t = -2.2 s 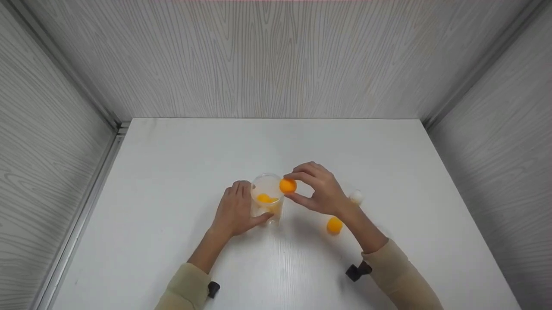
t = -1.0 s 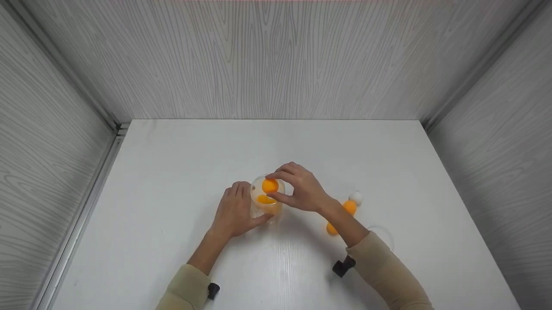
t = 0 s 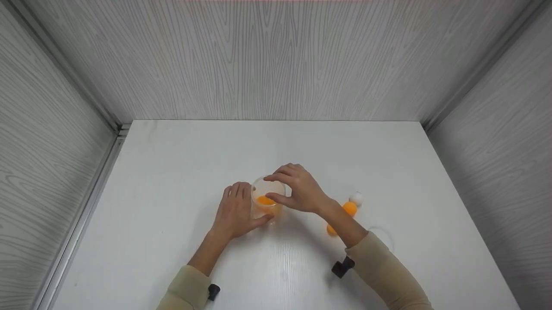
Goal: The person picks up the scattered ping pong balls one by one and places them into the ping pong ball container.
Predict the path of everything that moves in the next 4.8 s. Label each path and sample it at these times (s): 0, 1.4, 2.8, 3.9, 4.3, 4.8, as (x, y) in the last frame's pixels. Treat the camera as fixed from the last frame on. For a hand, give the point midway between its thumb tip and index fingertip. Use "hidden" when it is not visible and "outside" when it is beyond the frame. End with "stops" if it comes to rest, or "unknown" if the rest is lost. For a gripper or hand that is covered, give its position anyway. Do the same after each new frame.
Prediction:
right hand: (262, 183) (279, 189) (310, 200) (323, 212) (328, 217) (330, 220)

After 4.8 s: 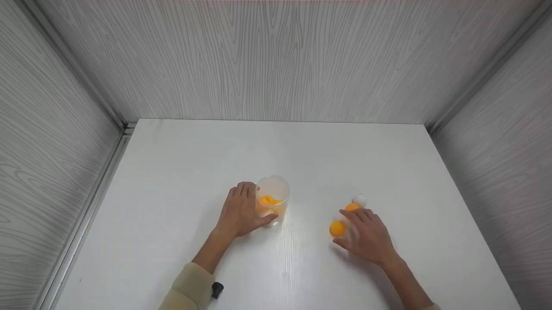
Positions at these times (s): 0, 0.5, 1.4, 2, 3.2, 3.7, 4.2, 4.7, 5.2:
orange ping pong ball: (337, 228) (337, 228) (337, 228) (336, 228) (333, 220) (327, 217) (322, 213) (315, 206) (311, 200)
right hand: (333, 222) (331, 223) (332, 223) (332, 224) (328, 215) (322, 213) (317, 209) (311, 202) (306, 196)

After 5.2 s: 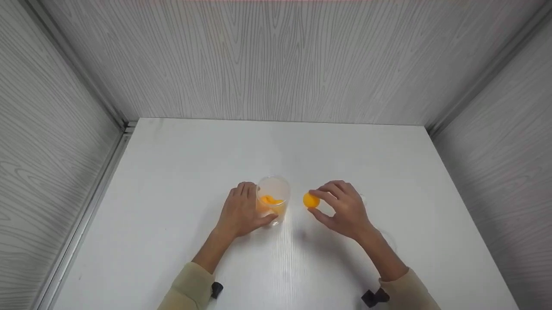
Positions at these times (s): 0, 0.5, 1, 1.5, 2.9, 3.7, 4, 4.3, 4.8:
orange ping pong ball: (311, 200) (303, 195) (293, 193) (282, 191) (276, 186) (275, 195) stops
right hand: (307, 196) (299, 193) (288, 190) (277, 187) (271, 181) (272, 183) (275, 183) (276, 183) (285, 183)

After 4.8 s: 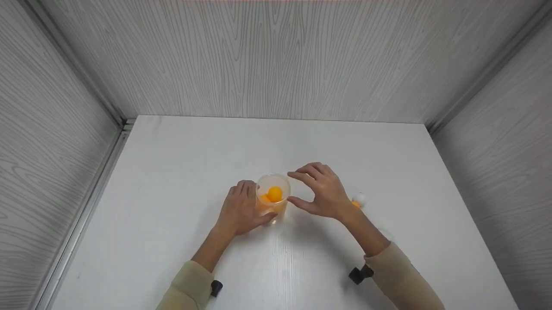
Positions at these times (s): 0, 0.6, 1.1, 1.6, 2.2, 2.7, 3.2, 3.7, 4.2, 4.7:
right hand: (285, 182) (297, 185) (309, 187) (321, 190) (333, 194) (340, 199) (346, 202) stops

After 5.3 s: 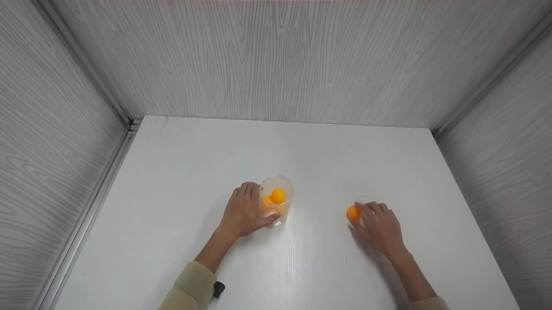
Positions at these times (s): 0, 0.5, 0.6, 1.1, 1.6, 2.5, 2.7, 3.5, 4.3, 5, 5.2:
orange ping pong ball: (354, 213) (352, 215) (352, 215) (351, 216) (351, 216) (351, 212) (351, 211) (346, 205) (340, 199) (336, 194) (332, 193)
right hand: (349, 208) (348, 210) (347, 210) (346, 210) (346, 209) (346, 207) (345, 206) (341, 201) (335, 195) (331, 191) (328, 189)

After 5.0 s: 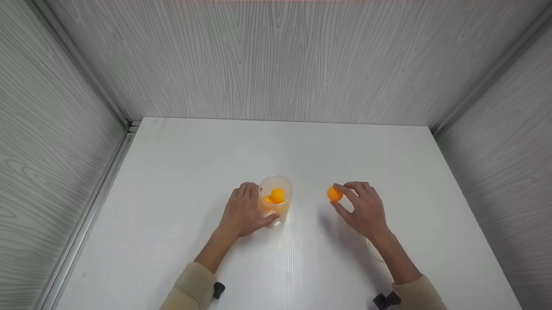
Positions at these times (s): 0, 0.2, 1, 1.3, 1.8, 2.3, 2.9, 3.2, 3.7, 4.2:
orange ping pong ball: (335, 193) (331, 192) (326, 187) (321, 186) (315, 183) (306, 180) (298, 181) (293, 183) (287, 183) (283, 184)
right hand: (330, 190) (327, 188) (322, 184) (318, 181) (310, 179) (302, 176) (293, 179) (287, 180) (282, 181) (278, 181)

